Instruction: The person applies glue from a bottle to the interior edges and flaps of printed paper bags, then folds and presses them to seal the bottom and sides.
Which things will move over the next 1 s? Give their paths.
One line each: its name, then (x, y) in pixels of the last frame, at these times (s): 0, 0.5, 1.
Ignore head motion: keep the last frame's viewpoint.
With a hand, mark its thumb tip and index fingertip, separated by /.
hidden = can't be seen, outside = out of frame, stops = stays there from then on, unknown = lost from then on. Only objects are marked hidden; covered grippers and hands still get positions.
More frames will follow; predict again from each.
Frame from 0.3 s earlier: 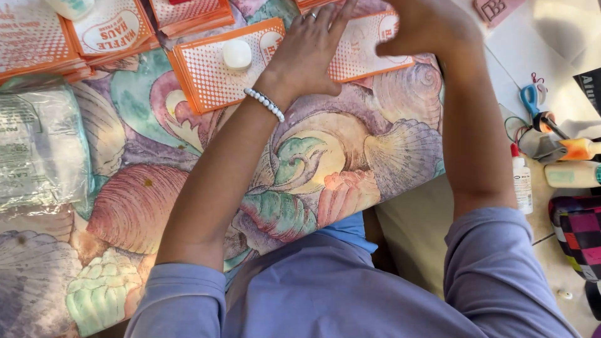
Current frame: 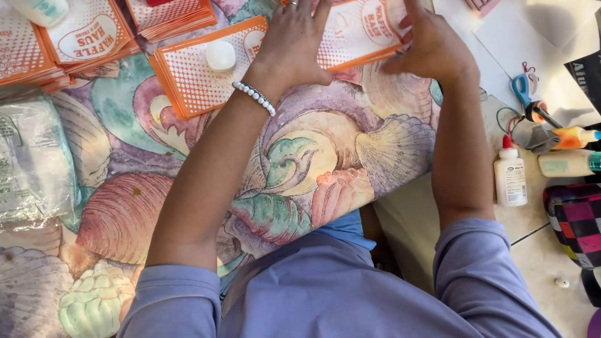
right hand: (384, 73)/(394, 5) (385, 54)/(398, 15) (398, 50)/(415, 23)

